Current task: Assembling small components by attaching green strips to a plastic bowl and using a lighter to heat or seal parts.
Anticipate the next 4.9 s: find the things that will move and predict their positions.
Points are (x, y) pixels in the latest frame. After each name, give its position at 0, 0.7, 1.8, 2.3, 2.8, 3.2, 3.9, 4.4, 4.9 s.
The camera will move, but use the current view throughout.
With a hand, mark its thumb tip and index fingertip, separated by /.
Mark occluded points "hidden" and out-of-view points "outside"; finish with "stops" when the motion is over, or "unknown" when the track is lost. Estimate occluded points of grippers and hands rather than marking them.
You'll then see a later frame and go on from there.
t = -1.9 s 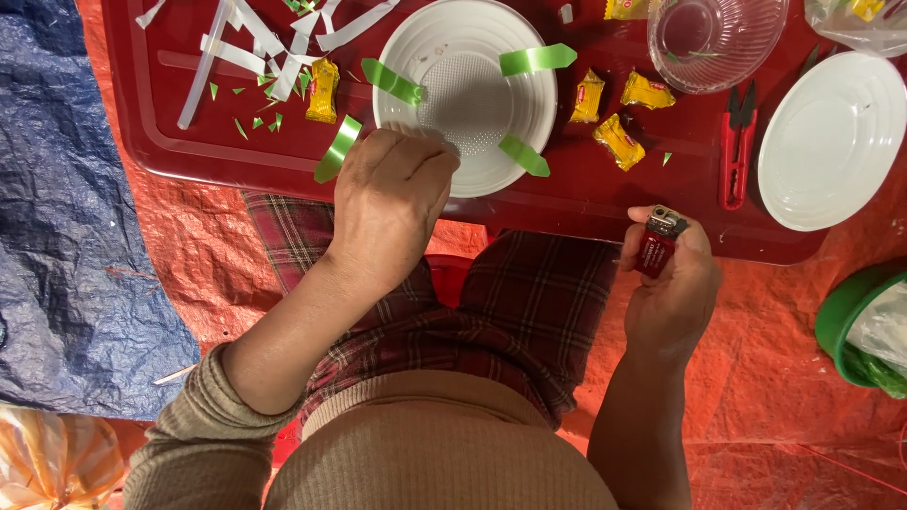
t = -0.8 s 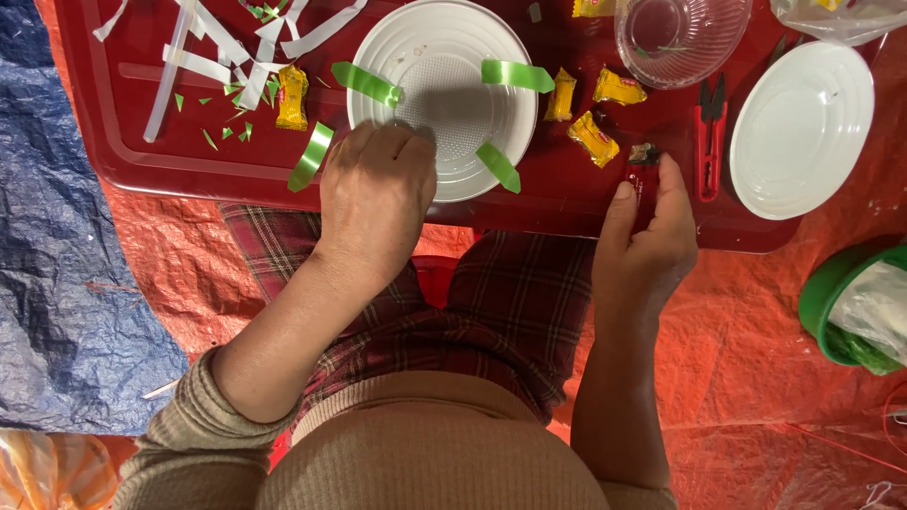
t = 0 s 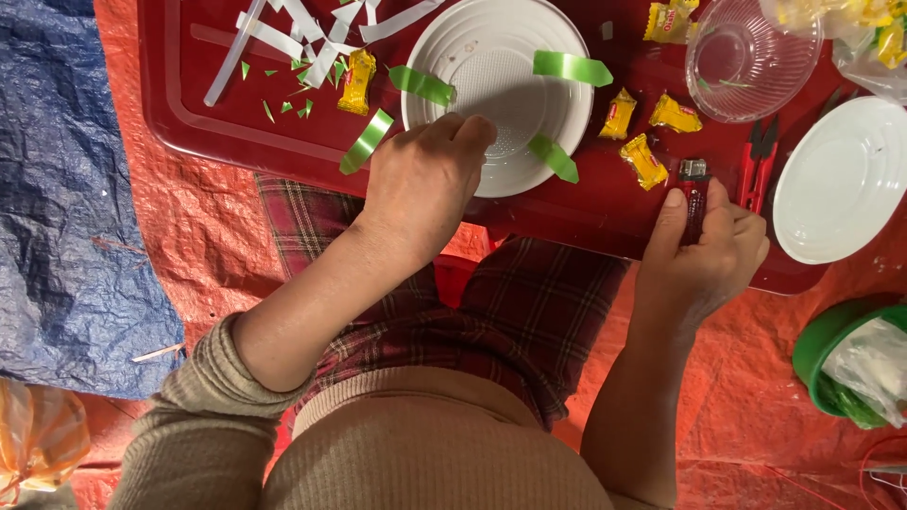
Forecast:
green ribbon strip: (366, 142) (366, 142) (366, 142) (366, 142) (366, 142) (366, 142) (366, 142) (374, 151) (391, 174)
small translucent glue stick piece: hidden hidden hidden hidden (479, 165) (358, 193) (503, 250) (606, 180) (609, 183)
left hand: (461, 144)/(472, 139) (471, 142)/(468, 168) (464, 148)/(453, 167) (456, 152)/(457, 168) (460, 157)/(468, 147) (341, 205)/(351, 193) (413, 231)/(402, 212) (370, 166)/(367, 172) (371, 173)/(367, 168)
right hand: (678, 196)/(711, 184) (528, 190)/(514, 204) (524, 192)/(513, 210) (522, 196)/(517, 216) (522, 194)/(516, 212) (530, 203)/(526, 227) (505, 260)/(507, 240) (602, 185)/(613, 172) (602, 209)/(619, 194)

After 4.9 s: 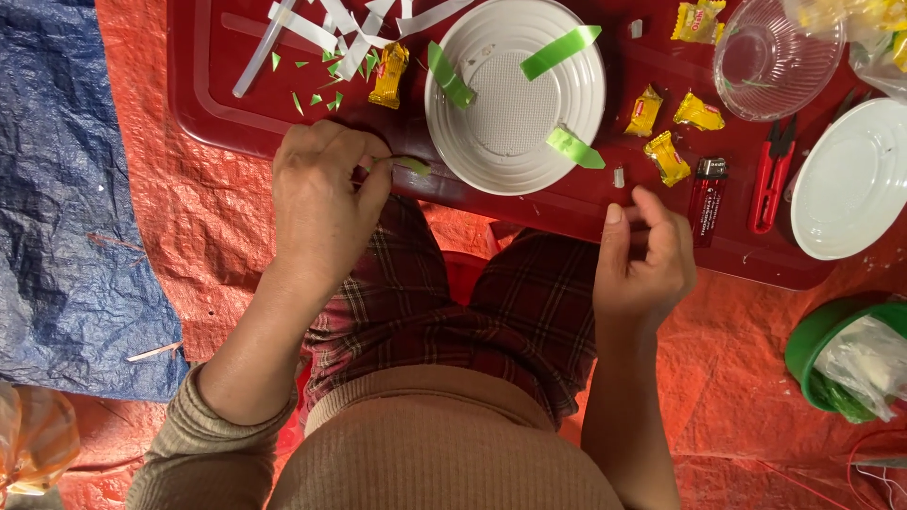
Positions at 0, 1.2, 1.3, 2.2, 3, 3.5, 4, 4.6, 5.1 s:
green ribbon strip: (407, 164) (499, 195) (498, 194) (502, 193) (512, 198) (512, 196) (509, 180) (655, 165) (634, 179)
left hand: (385, 163)/(383, 157) (442, 180)/(456, 168) (441, 174)/(453, 169) (442, 166)/(448, 169) (448, 171)/(453, 169) (453, 171)/(455, 172) (460, 173)/(461, 175) (463, 185)/(469, 164) (498, 243)/(512, 237)
right hand: (613, 204)/(630, 190) (499, 179)/(497, 164) (498, 178)/(497, 163) (503, 164)/(493, 155) (502, 163)/(500, 158) (506, 156)/(507, 155) (500, 201)/(502, 182) (641, 198)/(658, 184) (649, 204)/(639, 202)

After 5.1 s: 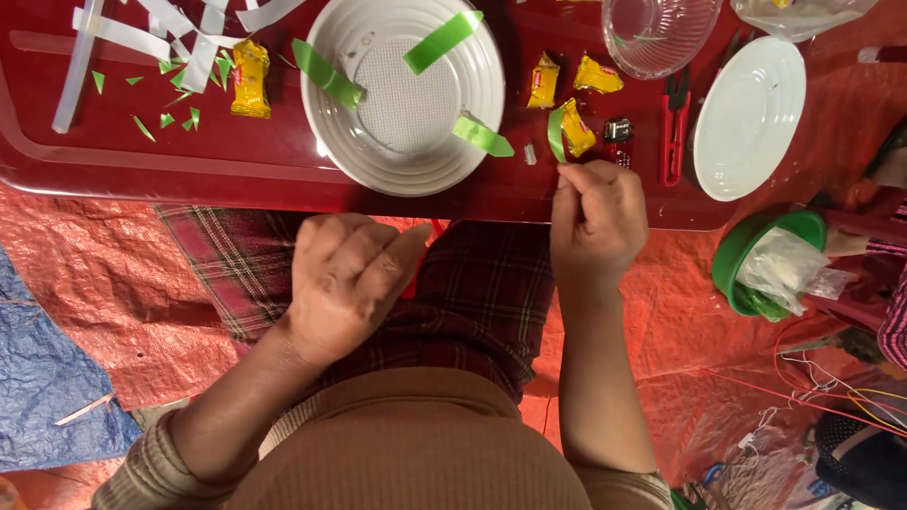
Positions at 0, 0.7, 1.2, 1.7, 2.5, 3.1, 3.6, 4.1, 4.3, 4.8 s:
red lighter: (618, 142) (618, 142) (618, 142) (618, 148) (409, 265) (399, 298) (399, 311) stops
green ribbon strip: (556, 135) (540, 147) stops
small translucent glue stick piece: (530, 154) (535, 149) (521, 253) (431, 240) (368, 276) (373, 304) (380, 299) stops
left hand: (414, 241)/(427, 232) (468, 261)/(482, 257) (522, 269)/(524, 232) (428, 253)/(424, 229) (361, 287)/(354, 269) (364, 311)/(359, 305) (370, 308)/(363, 300) (371, 305)/(369, 301) (372, 303)/(371, 300) (366, 295)/(369, 298)
right hand: (568, 167)/(557, 166) (537, 153)/(544, 152) (532, 254)/(536, 246) (598, 146)/(637, 130) (412, 290)/(397, 245) (401, 264)/(399, 310) (408, 273)/(397, 316) (407, 269)/(394, 304) (408, 263)/(396, 301) (418, 264)/(403, 303)

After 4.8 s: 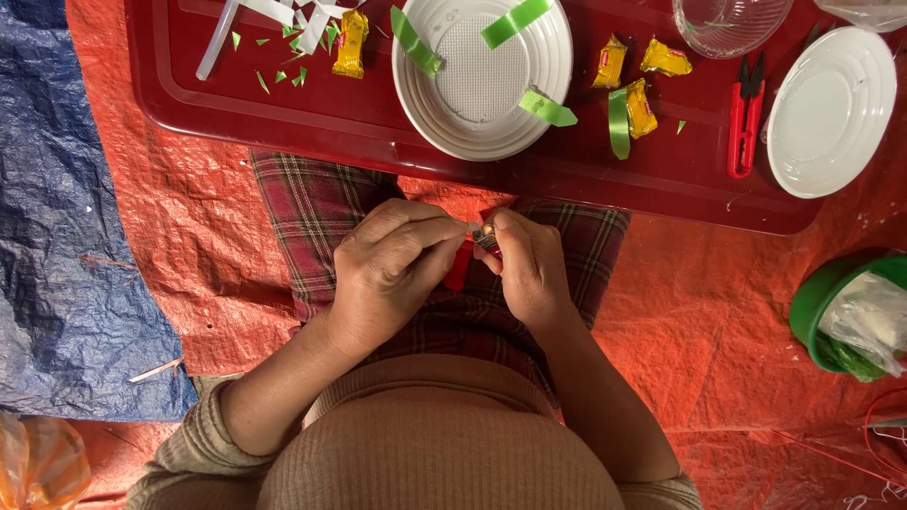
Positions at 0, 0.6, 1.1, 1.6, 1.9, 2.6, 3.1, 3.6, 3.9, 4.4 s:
red lighter: (486, 238) (707, 149) (695, 131) (683, 144) stops
small translucent glue stick piece: (472, 228) (471, 136) (482, 122) (488, 117) hidden hidden hidden hidden (487, 121) (446, 123)
left hand: (458, 227)/(462, 225) (458, 136)/(461, 131) (467, 120)/(471, 122) (471, 108)/(474, 118) (468, 112)/(475, 120) (467, 122)/(467, 127) (465, 115)/(465, 125) (465, 112)/(466, 123) (469, 107)/(465, 120) (433, 136)/(433, 131)
right hand: (499, 222)/(480, 261) (697, 181)/(716, 134) (679, 149)/(703, 126) (669, 147)/(701, 125) (668, 149)/(705, 125) (506, 162)/(496, 140) (506, 159)/(496, 142) (508, 160)/(498, 141) (507, 160)/(498, 141) (490, 165)/(496, 139)

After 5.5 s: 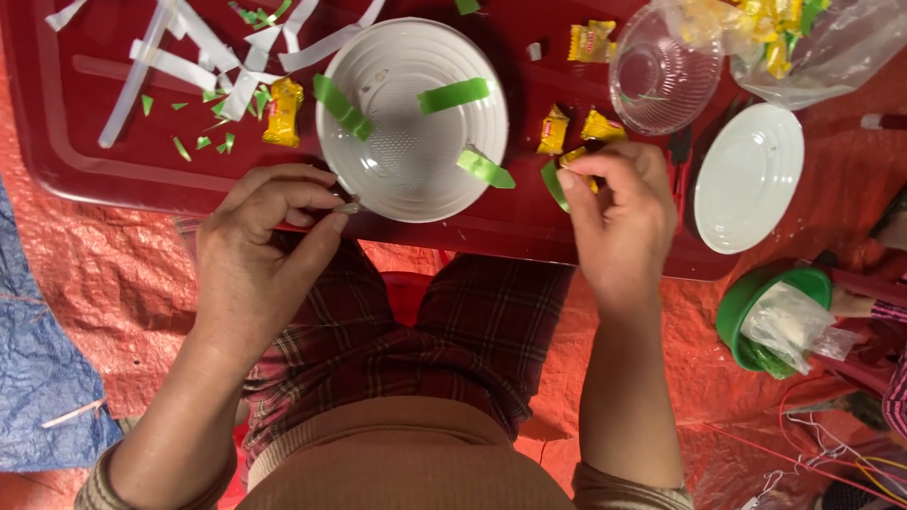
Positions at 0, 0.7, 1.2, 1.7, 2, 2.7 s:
green ribbon strip: (554, 184) (540, 172) (541, 166) (550, 194) (544, 221) (543, 229)
small translucent glue stick piece: (347, 208) (347, 208) (346, 211) (347, 214) (348, 213) (344, 236)
left hand: (338, 223)/(334, 206) (340, 224)/(333, 210) (339, 227)/(328, 215) (339, 227)/(330, 217) (340, 225)/(330, 218) (336, 248)/(330, 241)
right hand: (561, 177)/(573, 168) (549, 185)/(558, 174) (549, 180)/(563, 170) (562, 225)/(576, 193) (528, 260)/(551, 228) (548, 258)/(556, 251)

